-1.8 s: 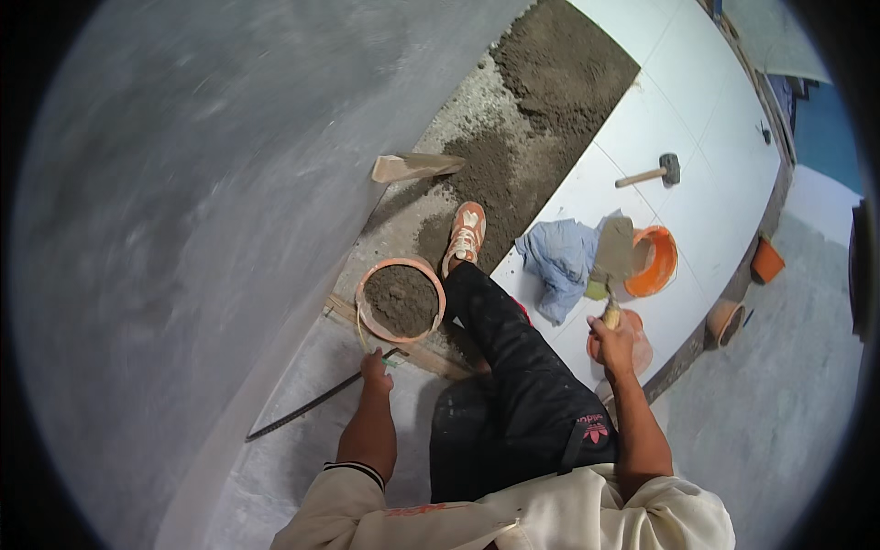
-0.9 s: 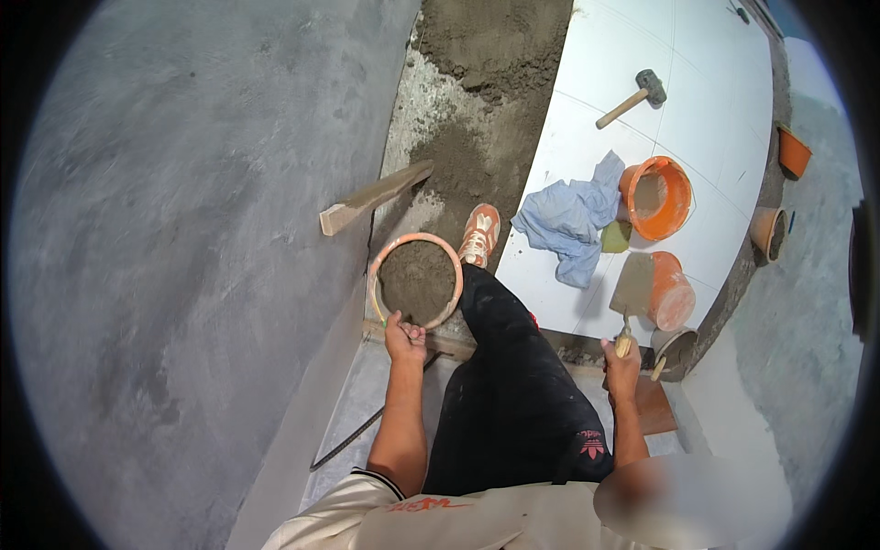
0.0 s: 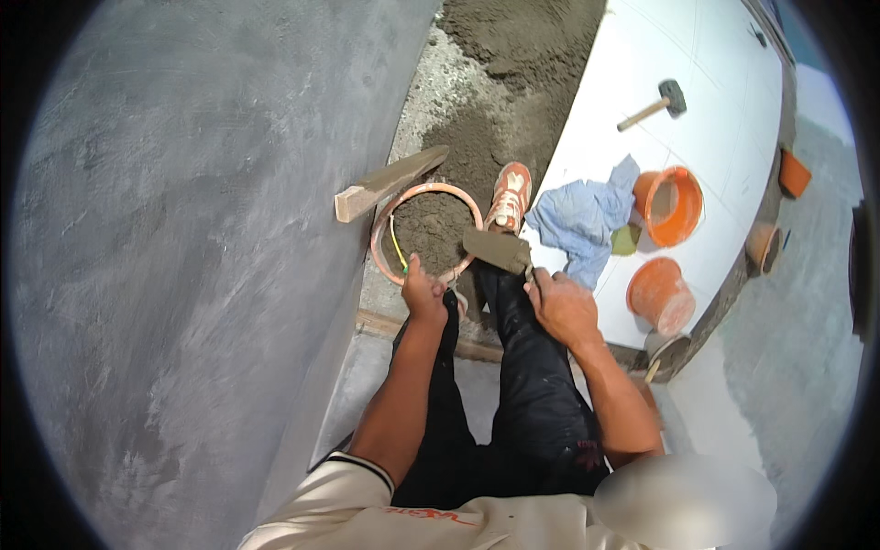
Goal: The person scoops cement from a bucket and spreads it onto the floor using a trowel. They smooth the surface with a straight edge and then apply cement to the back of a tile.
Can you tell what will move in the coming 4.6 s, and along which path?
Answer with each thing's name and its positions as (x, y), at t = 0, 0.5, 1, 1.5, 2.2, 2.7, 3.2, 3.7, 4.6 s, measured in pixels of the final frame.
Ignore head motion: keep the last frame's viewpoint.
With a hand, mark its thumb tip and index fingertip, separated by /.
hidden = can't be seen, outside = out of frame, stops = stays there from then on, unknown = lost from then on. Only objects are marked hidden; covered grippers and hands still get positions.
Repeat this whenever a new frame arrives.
trowel with wooden handle: (509, 254) (489, 219) (468, 239) (479, 239) (603, 82) (597, 61) (567, 105) (471, 264) (455, 264)
left hand: (415, 248)/(426, 262) (380, 301)/(398, 308) (433, 396)/(404, 378) (438, 381)/(413, 369) (446, 374)/(422, 368) (449, 369)/(422, 363) (435, 367)/(412, 358) (413, 374)/(396, 362) (418, 370)/(401, 361)
right hand: (531, 288)/(545, 281) (503, 244)/(515, 238) (468, 241)/(481, 238) (493, 261)/(499, 252) (577, 99)/(587, 100) (601, 77)/(602, 85) (563, 124)/(565, 133) (471, 285)/(482, 289) (457, 284)/(465, 280)

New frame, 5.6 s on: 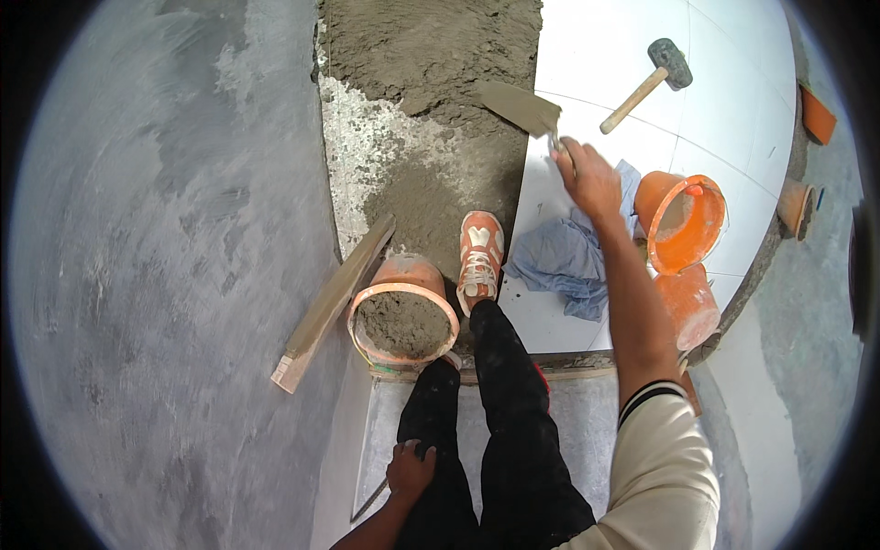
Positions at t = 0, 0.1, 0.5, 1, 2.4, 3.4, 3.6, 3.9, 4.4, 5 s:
trowel with wooden handle: (533, 114) (557, 80) (515, 105) (540, 40) (520, 120) (533, 111) (533, 120) (520, 142) (507, 95) (423, 306)
left hand: (434, 450)/(416, 443) (433, 447)/(415, 439) (434, 450)/(415, 443) (439, 450)/(420, 443) (440, 445)/(422, 436) (439, 442)/(422, 433) (435, 440)/(419, 430) (433, 440)/(416, 429) (429, 441)/(414, 431) (410, 423)/(399, 410)
right hand: (558, 155)/(565, 145) (580, 111)/(589, 105) (542, 138)/(549, 130) (550, 44)/(561, 72) (533, 144)/(528, 158) (541, 134)/(554, 146) (539, 144)/(550, 152) (526, 166)/(541, 172) (508, 117)/(510, 133) (431, 341)/(444, 322)

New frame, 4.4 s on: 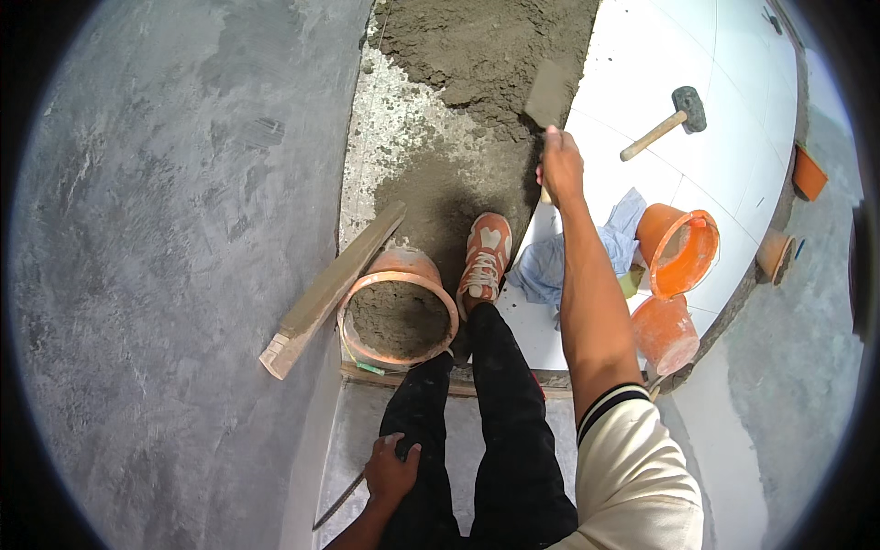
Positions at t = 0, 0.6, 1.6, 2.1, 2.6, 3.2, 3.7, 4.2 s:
trowel with wooden handle: (546, 107) (431, 301) (583, 46) (568, 95) (581, 59) (555, 65) (552, 51) (538, 119)
left hand: (416, 447)/(397, 436) (397, 427)/(383, 412) (396, 427)/(379, 413) (413, 427)/(396, 415) (419, 431)/(403, 420) (420, 425)/(403, 415) (427, 424)/(409, 416) (431, 426)/(412, 416)
right hand: (544, 127)/(540, 144) (436, 338)/(448, 320) (593, 68)/(596, 77) (562, 111)/(561, 124) (586, 76)/(584, 97) (552, 87)/(558, 97) (576, 73)/(588, 74) (546, 152)/(556, 152)

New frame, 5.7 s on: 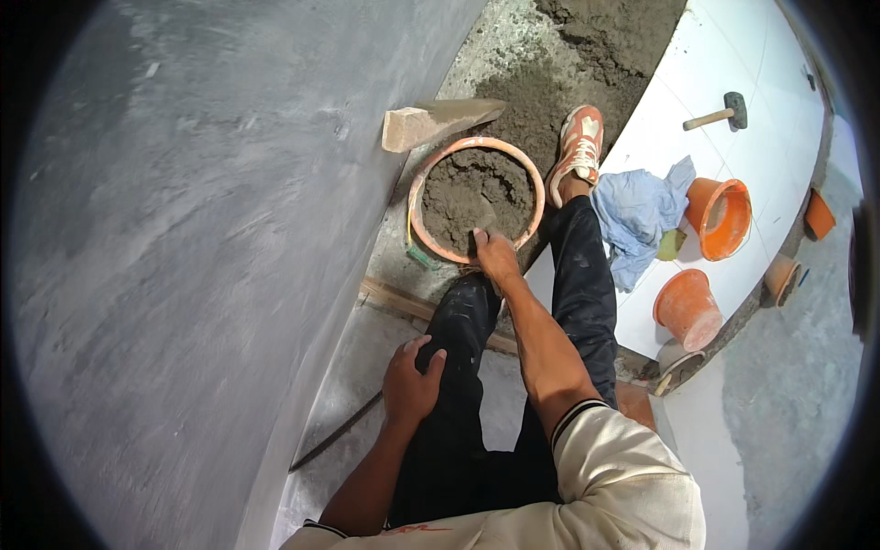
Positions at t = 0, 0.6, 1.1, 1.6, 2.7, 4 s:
trowel with wooden handle: (477, 220) (492, 225) (563, 58) (589, 20) outside (601, 39)
left hand: (441, 352)/(425, 340) (452, 342)/(434, 330) (487, 344)/(466, 336) (534, 347)/(512, 342) (541, 342)/(518, 336) (513, 343)/(493, 335)
right hand: (480, 236)/(488, 243) (498, 257)/(506, 259) (578, 74)/(578, 79) (610, 40)/(616, 35) outside (621, 68)/(627, 63)

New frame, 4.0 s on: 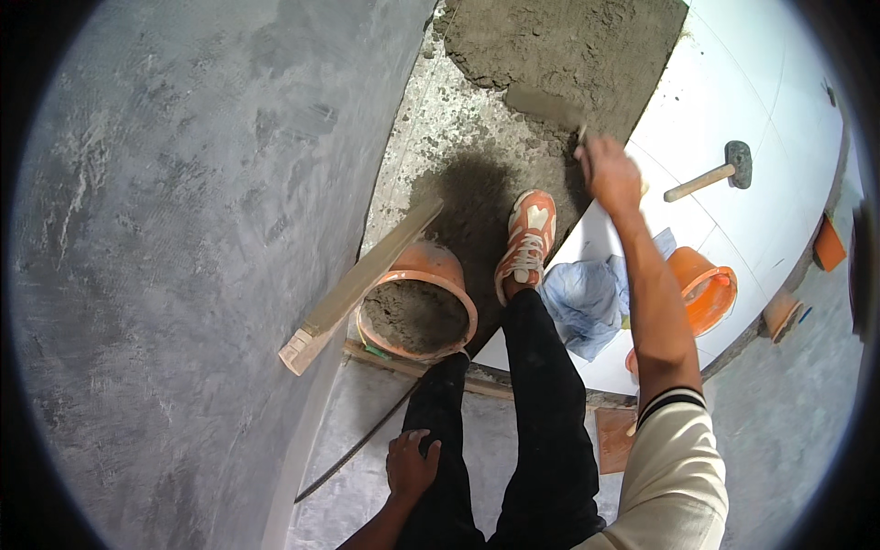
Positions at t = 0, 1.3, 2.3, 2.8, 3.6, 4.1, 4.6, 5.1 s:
trowel with wooden handle: (557, 113) (516, 68) (601, 110) (616, 49) (506, 153) (475, 215) stops
wooden straight edge: (360, 283) (360, 283) (360, 283) (360, 283) (360, 283) (360, 283) (379, 353) (677, 83)
left hand: (439, 444)/(427, 434) (449, 444)/(436, 432) (438, 440)/(425, 428) (428, 425)/(414, 410) (430, 429)/(416, 414) (350, 349)/(328, 331) (348, 423)/(330, 401) (573, 239)/(582, 244)
right hand: (580, 154)/(591, 142) (521, 87)/(527, 99) (598, 125)/(590, 138) (621, 61)/(609, 76) (512, 185)/(524, 177) (487, 247)/(496, 236) (468, 351)/(459, 339) (649, 132)/(656, 124)

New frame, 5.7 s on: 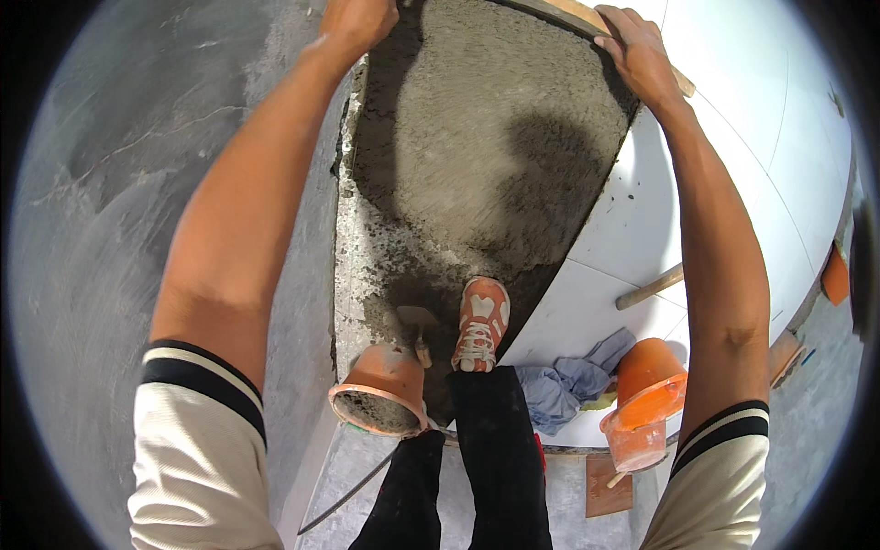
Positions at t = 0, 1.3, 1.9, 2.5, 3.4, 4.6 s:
wooden straight edge: (553, 7) (602, 43) (587, 42) (534, 70) (634, 68) (492, 149)
left hand: outside outside outside (397, 27)/(408, 7) outside (373, 123)/(386, 106)
right hand: (597, 37)/(596, 7) (663, 84)/(671, 68) (666, 85)/(675, 70) (644, 141)/(655, 123) (652, 86)/(663, 69) (604, 222)/(615, 206)

